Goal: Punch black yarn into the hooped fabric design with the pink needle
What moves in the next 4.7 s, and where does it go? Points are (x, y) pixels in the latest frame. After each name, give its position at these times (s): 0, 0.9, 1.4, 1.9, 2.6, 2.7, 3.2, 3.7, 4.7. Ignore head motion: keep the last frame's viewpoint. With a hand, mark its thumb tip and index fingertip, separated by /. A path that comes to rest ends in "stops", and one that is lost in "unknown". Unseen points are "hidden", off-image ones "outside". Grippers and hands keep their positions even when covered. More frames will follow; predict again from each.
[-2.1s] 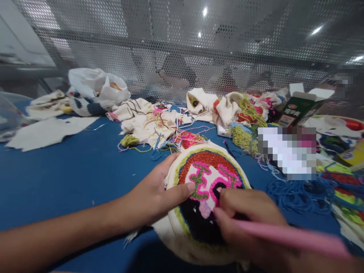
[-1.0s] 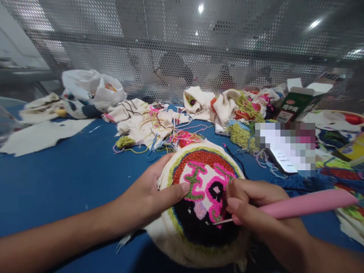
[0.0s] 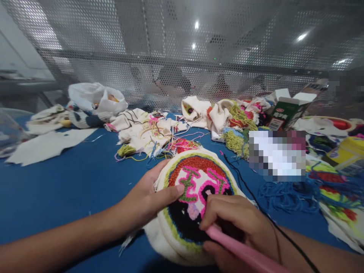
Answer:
pink punch needle: (242, 250) (260, 230) (250, 235) (237, 252) (257, 197) (256, 196) (259, 199) (248, 228) (253, 196)
right hand: (204, 243)/(208, 238) (212, 227)/(224, 237) (205, 234)/(214, 234) (208, 238)/(217, 241) (213, 200)/(232, 216) (214, 200)/(232, 216) (214, 207)/(231, 218) (205, 234)/(216, 239) (213, 206)/(228, 216)

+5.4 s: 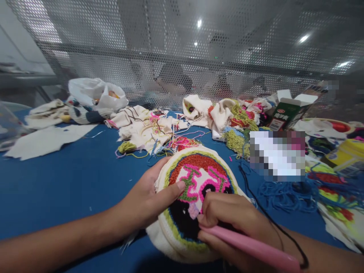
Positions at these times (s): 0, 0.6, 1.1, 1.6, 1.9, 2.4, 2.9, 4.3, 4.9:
pink punch needle: (247, 244) (260, 193) (259, 207) (254, 209) (263, 196) (263, 221) (240, 237) (196, 144) (202, 147)
embroidery hoop with fabric: (197, 199) (198, 199) (197, 198) (198, 199) (197, 198) (197, 198) (198, 201) (198, 169) (198, 169)
left hand: (191, 179)/(187, 162) (191, 178)/(188, 161) (191, 177)/(188, 160) (192, 179)/(189, 161) (192, 178)/(188, 161) (190, 179)/(187, 162) (190, 178)/(188, 162) (193, 155)/(193, 154) (207, 166)/(207, 159)
right hand: (204, 234)/(214, 242) (217, 203)/(231, 212) (210, 210)/(226, 223) (208, 217)/(223, 223) (221, 203)/(234, 211) (207, 218)/(223, 229) (196, 238)/(208, 234) (189, 145)/(188, 152) (204, 131)/(197, 139)

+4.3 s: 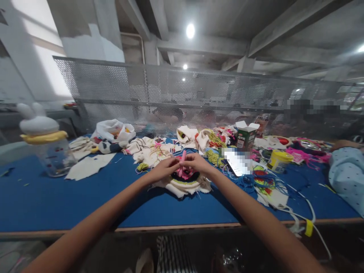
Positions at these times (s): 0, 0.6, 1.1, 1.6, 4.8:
left hand: (182, 164)/(183, 165) (191, 171)/(191, 167) (187, 170)/(188, 169) (186, 170)/(187, 168) (186, 168)/(186, 166)
right hand: (180, 160)/(180, 164) (189, 151)/(185, 156) stops

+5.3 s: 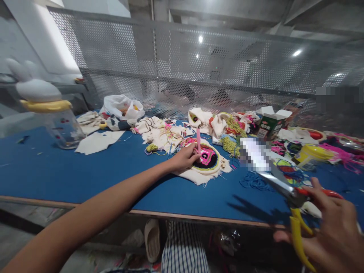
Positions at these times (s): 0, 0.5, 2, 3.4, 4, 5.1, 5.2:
red and yellow handled scissors: (296, 200) (266, 200) (243, 191) (240, 190) stops
right hand: (280, 223)/(304, 180) (257, 211)/(261, 187) (240, 195)/(241, 178) (238, 194)/(238, 180) (235, 196)/(238, 180) (234, 200)/(241, 189) (235, 199)/(239, 189)

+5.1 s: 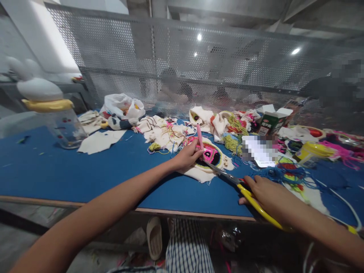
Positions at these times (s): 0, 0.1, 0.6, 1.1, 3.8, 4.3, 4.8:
pink punch needle: (200, 139) (200, 139) (201, 139) (201, 139) (195, 135) (211, 145) (206, 141)
red and yellow handled scissors: (243, 188) (243, 188) (243, 186) (246, 188) (323, 183) (329, 189) (329, 189)
right hand: (238, 197)/(244, 186) (239, 196)/(242, 186) (240, 200)/(243, 181) (238, 200)/(244, 181) (325, 177)/(327, 176) (205, 162)/(203, 157) (201, 146)/(205, 156)

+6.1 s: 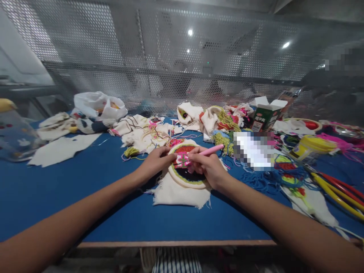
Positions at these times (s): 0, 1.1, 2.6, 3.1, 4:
pink punch needle: (207, 152) (228, 171) (206, 174) (200, 177) (219, 169)
embroidery hoop with fabric: (188, 165) (188, 172) (192, 169) (186, 170) (180, 170)
left hand: (179, 154)/(178, 156) (183, 176)/(185, 164) (189, 162)/(191, 155) (186, 163)/(183, 155) (182, 164)/(180, 157)
right hand: (189, 155)/(192, 156) (202, 179)/(214, 186) (188, 187)/(195, 187) (183, 182)/(191, 184) (196, 173)/(204, 178)

